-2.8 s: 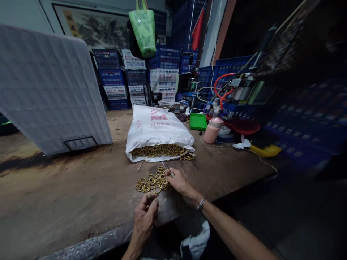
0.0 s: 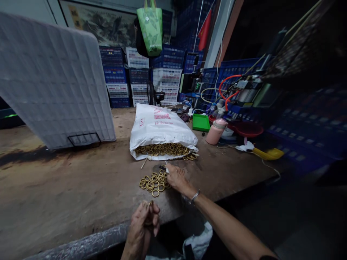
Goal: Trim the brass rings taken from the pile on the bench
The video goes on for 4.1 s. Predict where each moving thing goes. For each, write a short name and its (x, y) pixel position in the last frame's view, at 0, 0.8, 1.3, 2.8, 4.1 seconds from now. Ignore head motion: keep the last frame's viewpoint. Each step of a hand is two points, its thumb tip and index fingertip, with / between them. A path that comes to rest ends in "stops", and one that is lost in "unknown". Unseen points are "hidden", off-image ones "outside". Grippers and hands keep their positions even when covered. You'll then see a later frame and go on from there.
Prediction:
small trimming knife: (166, 169) (161, 165) (161, 189) (165, 191) (166, 190)
brass ring: hidden hidden (152, 196) (161, 204) hidden
left hand: (150, 205)/(154, 213) (148, 194)/(149, 197) (151, 196)/(152, 199) (163, 204)/(162, 214) (156, 196)/(155, 197)
right hand: (170, 175)/(166, 172) (163, 169)/(161, 166) (154, 190)/(155, 194) (173, 195)/(167, 191) (160, 192)/(160, 193)

